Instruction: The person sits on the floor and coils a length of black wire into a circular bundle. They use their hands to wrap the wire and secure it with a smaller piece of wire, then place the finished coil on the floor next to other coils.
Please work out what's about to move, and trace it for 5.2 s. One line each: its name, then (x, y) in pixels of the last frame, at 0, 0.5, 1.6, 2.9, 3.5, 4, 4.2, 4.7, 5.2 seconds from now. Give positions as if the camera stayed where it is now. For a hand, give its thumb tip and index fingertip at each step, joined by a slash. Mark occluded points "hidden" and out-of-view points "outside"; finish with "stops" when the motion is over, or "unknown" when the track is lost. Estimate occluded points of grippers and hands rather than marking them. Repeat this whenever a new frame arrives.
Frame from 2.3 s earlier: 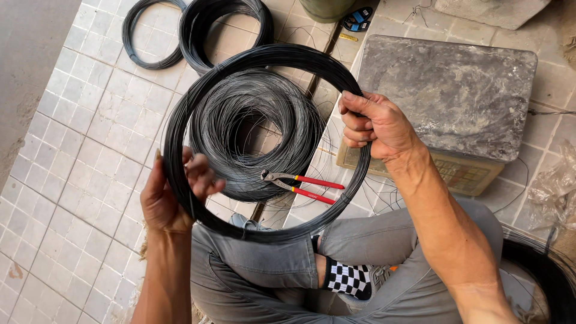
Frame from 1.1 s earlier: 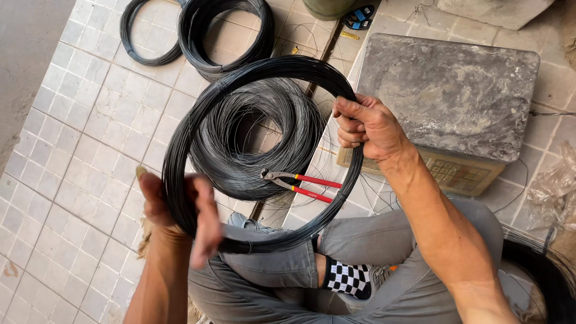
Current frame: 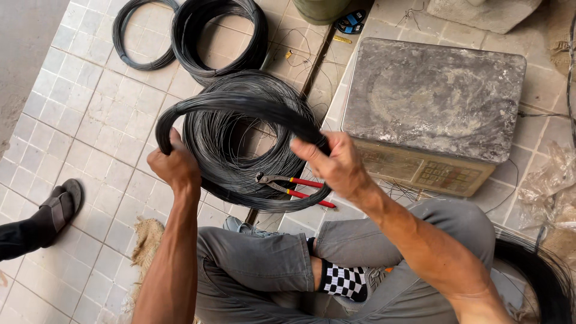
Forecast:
tied black wire coil: (245, 153) (243, 153) (232, 59) (191, 28) stops
red-handled cutting pliers: (293, 187) (293, 187) (293, 187) (293, 187) (258, 163) (269, 191) (253, 170) (349, 196) (323, 183)
left hand: (174, 131)/(185, 155) (189, 118)/(190, 144) (206, 109)/(180, 86) (272, 186)/(269, 176) (261, 161)/(251, 162) (241, 138)/(243, 138) (243, 148)/(241, 136) (245, 149)/(232, 136) (230, 135)/(239, 149)
right hand: (295, 144)/(308, 166) (289, 166)/(308, 184) (305, 66)/(316, 71) (324, 122)/(318, 110) (306, 196)/(297, 181) (311, 234)/(298, 217) (292, 224)/(291, 217) (347, 210)/(346, 204) (294, 190)/(294, 190)

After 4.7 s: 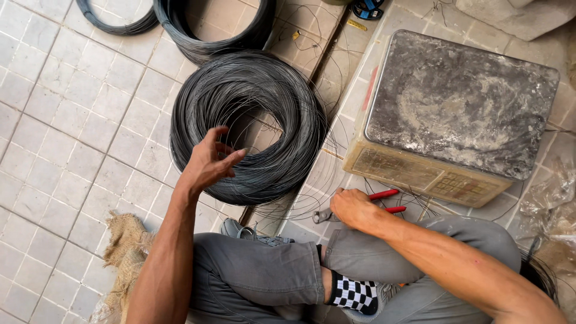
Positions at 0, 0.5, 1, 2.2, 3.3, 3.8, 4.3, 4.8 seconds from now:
left hand: (246, 151)/(228, 131) (230, 133)/(239, 150) (246, 139)/(260, 137) (222, 125)/(239, 137) (243, 162)/(222, 179) (210, 118)/(215, 125) (210, 120)/(222, 133) (220, 131)/(221, 138)
right hand: (345, 213)/(343, 206) (300, 199)/(298, 197) (299, 180)/(300, 182) (328, 212)/(329, 208) (403, 102)/(387, 114) (289, 174)/(278, 165) (269, 202)/(269, 196) (290, 176)/(296, 172)

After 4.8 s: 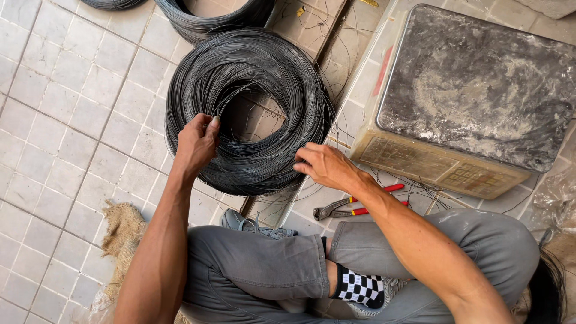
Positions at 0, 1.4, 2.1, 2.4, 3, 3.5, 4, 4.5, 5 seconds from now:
left hand: (219, 117)/(220, 125) (248, 155)/(239, 174) (245, 122)/(219, 101) (236, 123)/(210, 106) (217, 127)/(187, 94) (226, 116)/(184, 97) (204, 105)/(169, 96) (203, 115)/(163, 100) (197, 113)/(170, 111)
right hand: (294, 166)/(300, 162) (316, 135)/(329, 145) (294, 178)/(305, 147) (314, 114)/(325, 91) (316, 90)/(318, 91) (303, 88)/(318, 69) (273, 86)/(296, 34) (278, 83)/(287, 59) (271, 83)/(287, 58)

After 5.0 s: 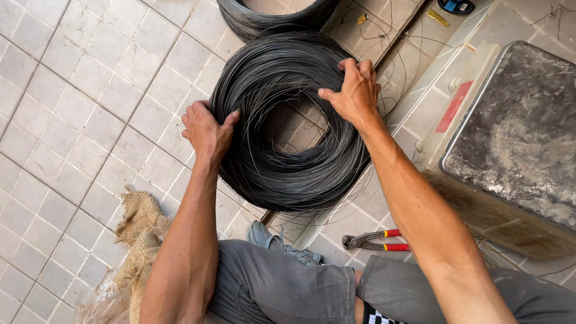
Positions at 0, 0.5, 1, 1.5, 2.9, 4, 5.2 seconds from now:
loose bundle of black wire loops: hidden (287, 111) (287, 111) (291, 111) (268, 119) (274, 117) (272, 114)
left hand: (236, 112)/(208, 106) (222, 91)/(202, 97) (245, 105)/(213, 110) (229, 93)/(211, 114) (184, 92)/(197, 81) (203, 102)/(203, 105) (244, 117)/(266, 125)
right hand: (319, 92)/(341, 68) (326, 80)/(345, 64) (325, 80)/(354, 74) (340, 79)/(360, 67) (252, 187)/(255, 172) (267, 188)/(269, 174) (279, 185)/(281, 162)

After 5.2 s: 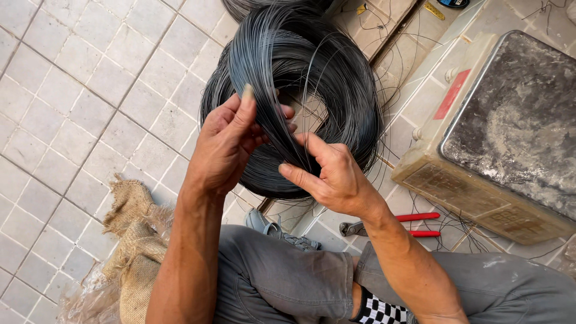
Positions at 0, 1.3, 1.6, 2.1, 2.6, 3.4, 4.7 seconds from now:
loose bundle of black wire loops: (279, 95) (283, 98) (289, 100) (293, 102) (292, 82) (294, 92) (304, 101)
left hand: (251, 96)/(272, 106) (270, 123)/(248, 112) (250, 100)/(246, 108) (249, 85)/(241, 119) (239, 95)/(214, 139) (265, 114)/(241, 158) (272, 112)/(187, 77)
right hand: (284, 168)/(285, 146) (263, 181)/(272, 158) (276, 202)/(279, 140) (304, 181)/(295, 154) (306, 180)/(305, 173) (317, 152)/(337, 125) (363, 82)/(375, 83)

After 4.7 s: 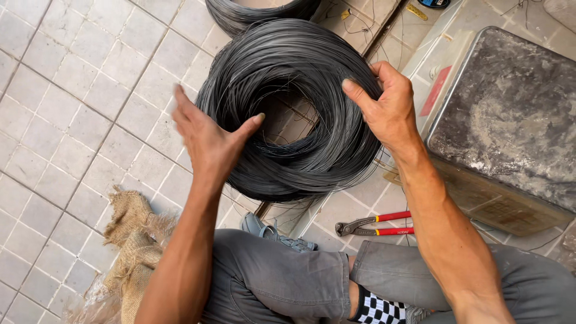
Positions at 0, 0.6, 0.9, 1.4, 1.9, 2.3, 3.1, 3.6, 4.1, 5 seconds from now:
loose bundle of black wire loops: (290, 103) (292, 104) (291, 103) (288, 103) (281, 104) (277, 106) (278, 106) (238, 94) (212, 99) (216, 102)
left hand: (260, 116)/(176, 87) (382, 190)/(353, 134) (374, 180)/(343, 171) (379, 158)/(347, 122) (339, 150)/(340, 135) (314, 139)/(334, 129) (337, 134)/(337, 129) (263, 109)/(270, 106) (240, 102)/(234, 102) (245, 112)/(243, 106)
right hand: (346, 82)/(358, 83) (331, 89)/(354, 58) (327, 88)/(334, 63) (358, 94)/(330, 70) (342, 112)/(324, 84) (366, 152)/(360, 122) (330, 221)/(355, 197) (335, 198)/(332, 191) (341, 204)/(338, 180) (343, 132)/(359, 101)

